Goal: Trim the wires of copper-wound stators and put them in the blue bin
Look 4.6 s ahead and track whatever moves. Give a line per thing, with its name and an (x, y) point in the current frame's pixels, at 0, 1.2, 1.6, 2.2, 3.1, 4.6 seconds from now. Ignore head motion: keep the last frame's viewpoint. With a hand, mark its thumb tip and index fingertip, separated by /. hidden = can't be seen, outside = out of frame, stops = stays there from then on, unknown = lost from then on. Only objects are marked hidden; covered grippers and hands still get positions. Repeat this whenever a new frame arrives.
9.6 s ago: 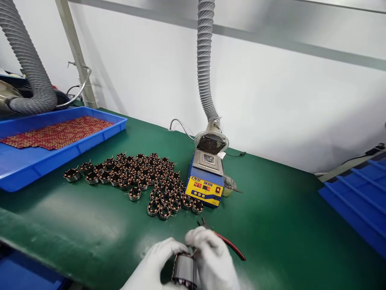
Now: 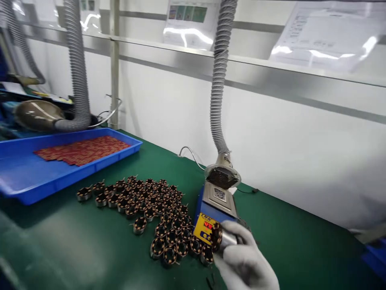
copper-wound stator: (223, 239) outside hidden hidden hidden hidden
copper-wound stator: hidden hidden (117, 214) outside outside outside

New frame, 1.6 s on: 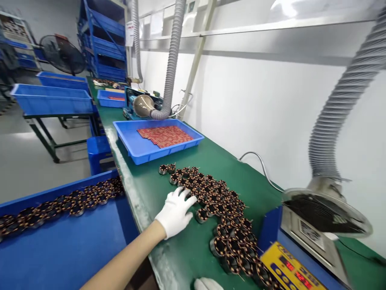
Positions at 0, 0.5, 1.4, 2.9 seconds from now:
copper-wound stator: (188, 197) outside outside outside
left hand: (185, 209)/(192, 197) outside outside outside

